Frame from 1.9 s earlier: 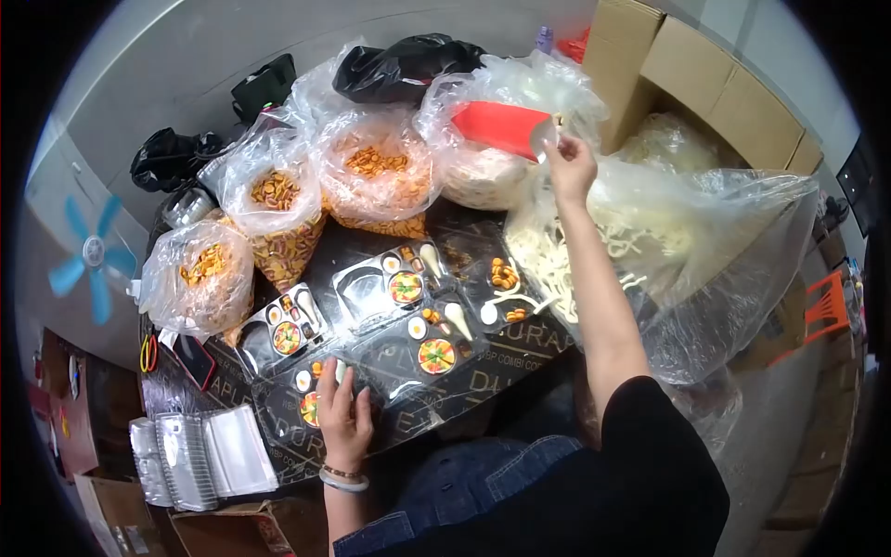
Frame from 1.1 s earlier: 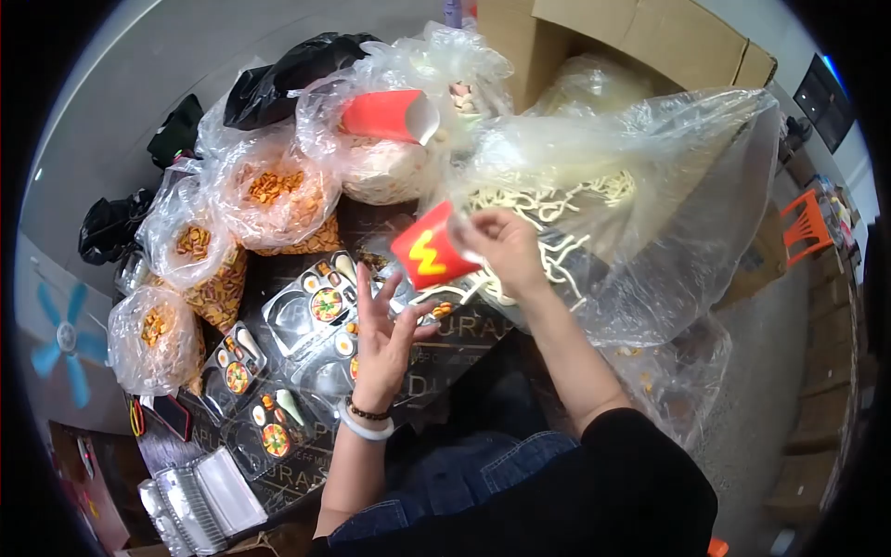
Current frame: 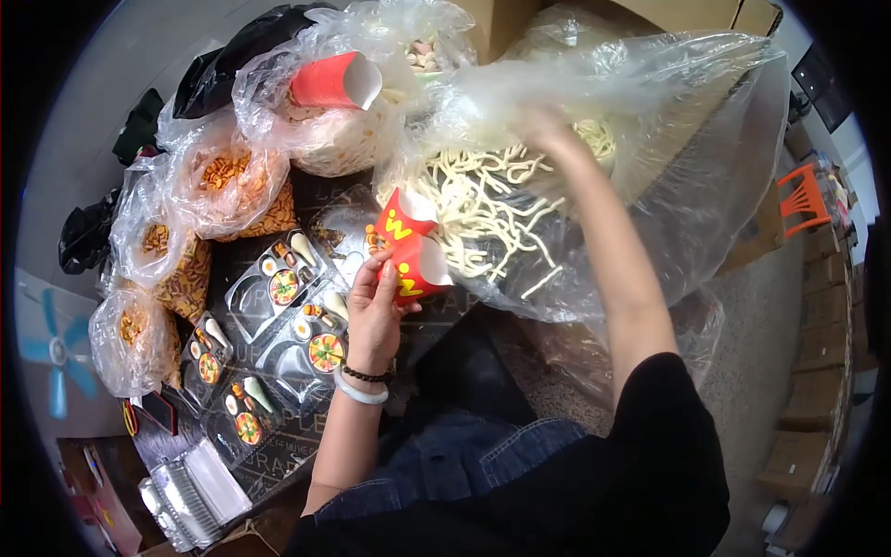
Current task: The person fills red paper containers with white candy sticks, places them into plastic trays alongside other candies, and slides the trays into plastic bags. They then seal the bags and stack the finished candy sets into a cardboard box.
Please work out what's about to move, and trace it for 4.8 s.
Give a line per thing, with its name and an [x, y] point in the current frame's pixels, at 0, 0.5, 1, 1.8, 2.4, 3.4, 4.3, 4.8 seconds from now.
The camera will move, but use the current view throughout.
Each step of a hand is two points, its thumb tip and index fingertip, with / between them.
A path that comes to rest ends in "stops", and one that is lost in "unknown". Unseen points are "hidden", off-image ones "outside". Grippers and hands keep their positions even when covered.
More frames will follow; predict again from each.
red paper fry carton: [419, 267] [470, 269] [465, 261] [462, 227] [463, 224] [450, 232] [437, 237] [400, 258]
bunch of white candy sticks: hidden hidden hidden [482, 198] [487, 206] [469, 205] [448, 217] [414, 242]
left hand: [389, 266]/[392, 249] [458, 266]/[460, 252] [450, 256]/[450, 242] [443, 218]/[441, 207] [463, 213]/[451, 205] [440, 209]/[440, 200] [435, 222]/[425, 216] [393, 247]/[382, 237]
right hand: [507, 98]/[503, 87] [498, 112]/[498, 82] [511, 195]/[498, 162] [483, 176]/[480, 175] [507, 209]/[515, 194] [492, 210]/[487, 177] [456, 222]/[451, 213] [421, 243]/[418, 235]

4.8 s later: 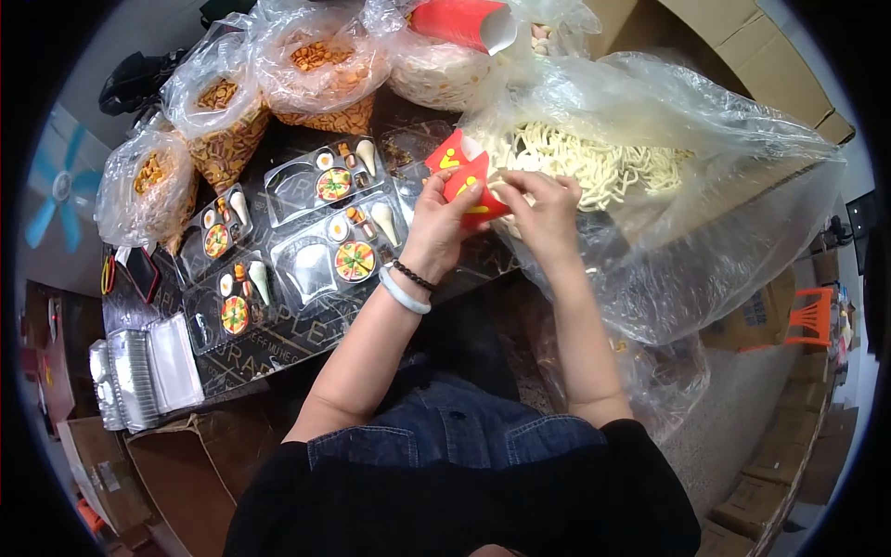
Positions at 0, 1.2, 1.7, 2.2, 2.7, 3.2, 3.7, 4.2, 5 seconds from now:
red paper fry carton: [476, 194] [393, 229] [383, 230] [357, 237] [325, 249] [276, 261] [252, 244] [296, 199] [290, 192]
red paper fry carton: [452, 156] [452, 156] [452, 156] [452, 156] [452, 156] [452, 156] [452, 156] [452, 156] [438, 166]
bunch of white candy sticks: [497, 184] [408, 220] [396, 222] [381, 228] [342, 239] [291, 235] [263, 221] [274, 197] [287, 173]
left hand: [477, 180]/[465, 169] [379, 219]/[386, 207] [365, 221]/[374, 204] [350, 232]/[343, 217] [321, 243]/[318, 229] [273, 257]/[267, 247] [249, 243]/[248, 233] [295, 206]/[275, 181] [330, 191]/[307, 155]
right hand: [506, 185]/[504, 178] [522, 160]/[523, 147] [456, 234]/[457, 221] [402, 209]/[402, 203] [340, 232]/[333, 216] [292, 260]/[294, 254] [256, 244]/[262, 246] [282, 184]/[287, 183] [446, 168]/[446, 169]

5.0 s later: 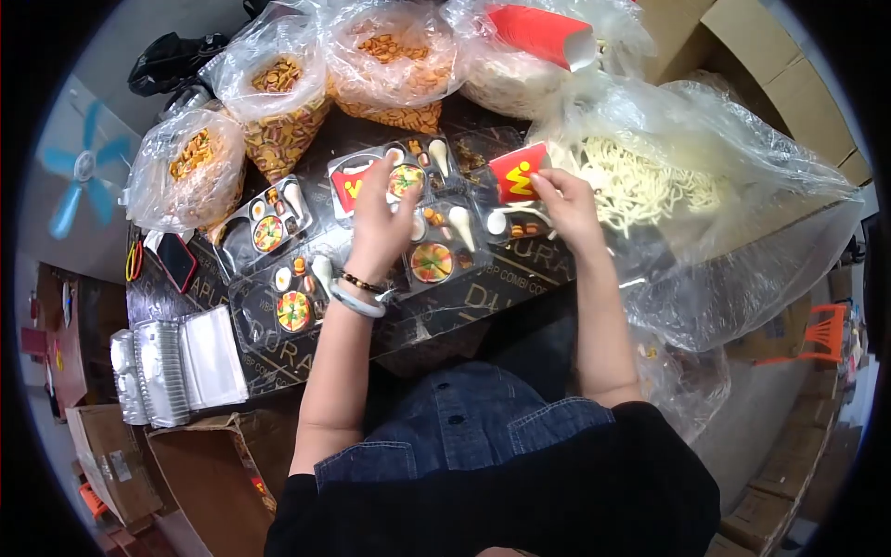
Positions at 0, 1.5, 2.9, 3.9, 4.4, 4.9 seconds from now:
red paper fry carton: [519, 174] [580, 194] [565, 198] [566, 205] [554, 205] [544, 211]
bunch of white candy sticks: hidden [599, 187] [586, 199] [591, 202] [579, 198] [570, 205]
left hand: [415, 188]/[392, 150] [571, 177]/[571, 175] [563, 178]/[558, 176] [571, 186]/[566, 181] [556, 184]/[555, 178] [547, 189]/[543, 185]
right hand: [531, 177]/[528, 178] [595, 196]/[596, 197] [610, 218]/[607, 200] [598, 191]/[593, 181] [592, 230]/[598, 188] [603, 203]/[583, 191]

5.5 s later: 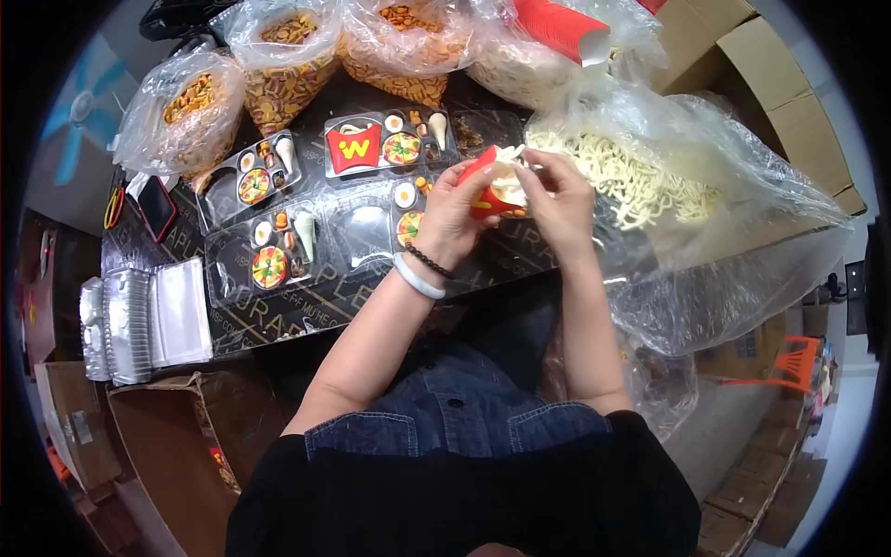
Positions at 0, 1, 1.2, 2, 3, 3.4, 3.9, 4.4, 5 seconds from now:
red paper fry carton: [490, 187] [387, 205] [356, 217] [379, 238] [354, 233] [364, 225] stops
bunch of white candy sticks: [510, 180] [409, 182] [372, 194] hidden hidden [361, 203] stops
left hand: [491, 166]/[480, 161] [387, 198]/[375, 188] [342, 219]/[340, 206] [373, 243]/[347, 211] [425, 276]/[409, 229] [441, 298]/[430, 247] [428, 307]/[414, 272] [413, 311]/[426, 277] [426, 292]/[418, 251]
right hand: [521, 168]/[526, 153] [400, 205]/[395, 192] [364, 225]/[364, 221] [368, 215]/[365, 200] [486, 331]/[486, 327] [451, 308]/[456, 298] [363, 294]/[363, 281] [342, 329]/[339, 316] [444, 339]/[440, 323]

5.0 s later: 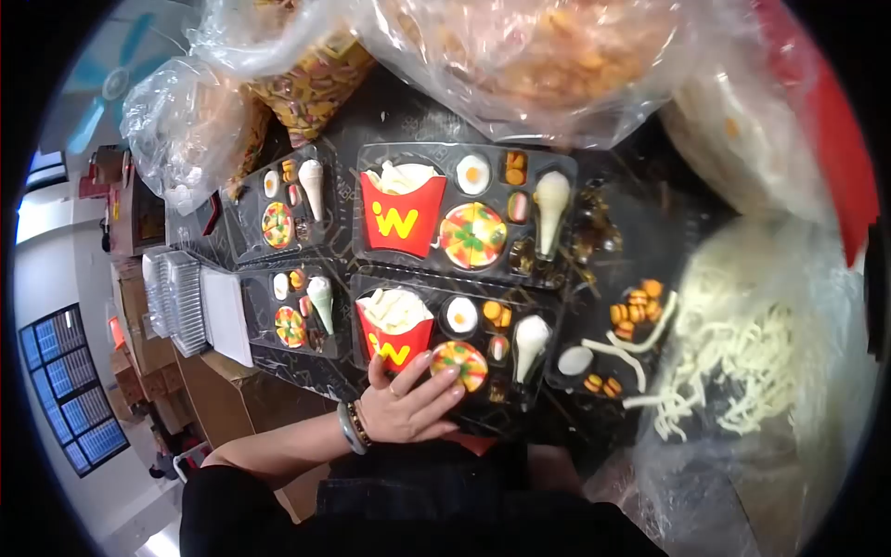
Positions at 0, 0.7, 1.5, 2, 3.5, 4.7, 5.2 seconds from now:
red paper fry carton: hidden hidden hidden hidden [665, 432] [697, 379] [697, 397]
bunch of white candy sticks: hidden hidden hidden hidden hidden [720, 363] [726, 415]
left hand: [450, 426]/[457, 384] [414, 428]/[391, 404] [305, 421]/[288, 409] [366, 446]/[355, 445] [662, 430]/[680, 400] [703, 380]/[715, 347] [714, 398]/[723, 362]
right hand: [503, 372]/[508, 352] [678, 464]/[708, 444] [384, 400]/[392, 374] unknown

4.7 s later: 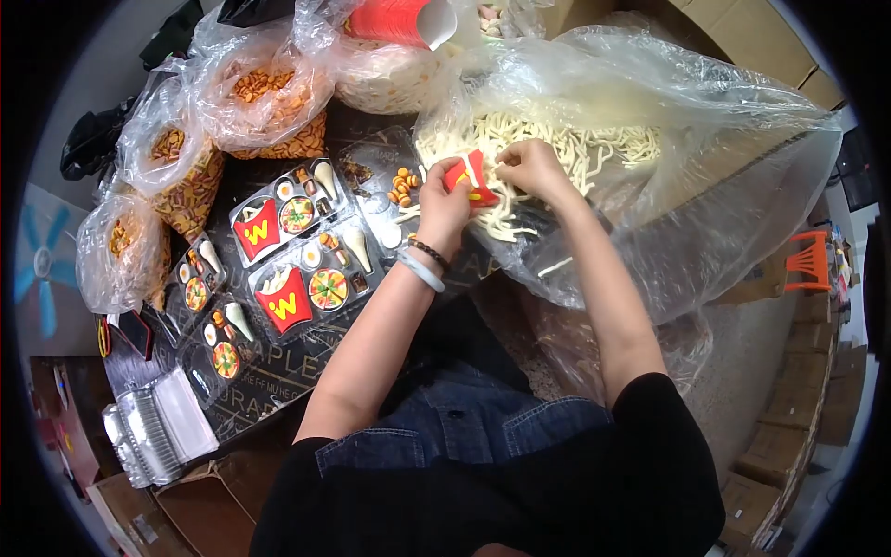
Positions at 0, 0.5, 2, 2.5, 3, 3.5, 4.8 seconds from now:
red paper fry carton: [471, 181] [468, 180] [258, 330] [177, 418] [141, 345] [156, 328] [155, 324]
red paper fry carton: [415, 21] [415, 21] [415, 21] [415, 21] [415, 21] [415, 21] [447, 51]
bunch of white candy sticks: [490, 170] [497, 168] [260, 312] [167, 401] [152, 348] [146, 313] [144, 308]
left hand: [468, 174]/[460, 159] [464, 162]/[463, 154] [307, 281]/[294, 270] [209, 363]/[202, 356] [166, 325]/[152, 320] [184, 320]/[158, 305] [379, 235]/[340, 179]
right hand: [502, 169]/[503, 162] [484, 141]/[486, 125] [330, 284]/[318, 266] [221, 357]/[224, 359] [157, 312]/[158, 306] [166, 295]/[162, 291] [489, 53]/[496, 61]

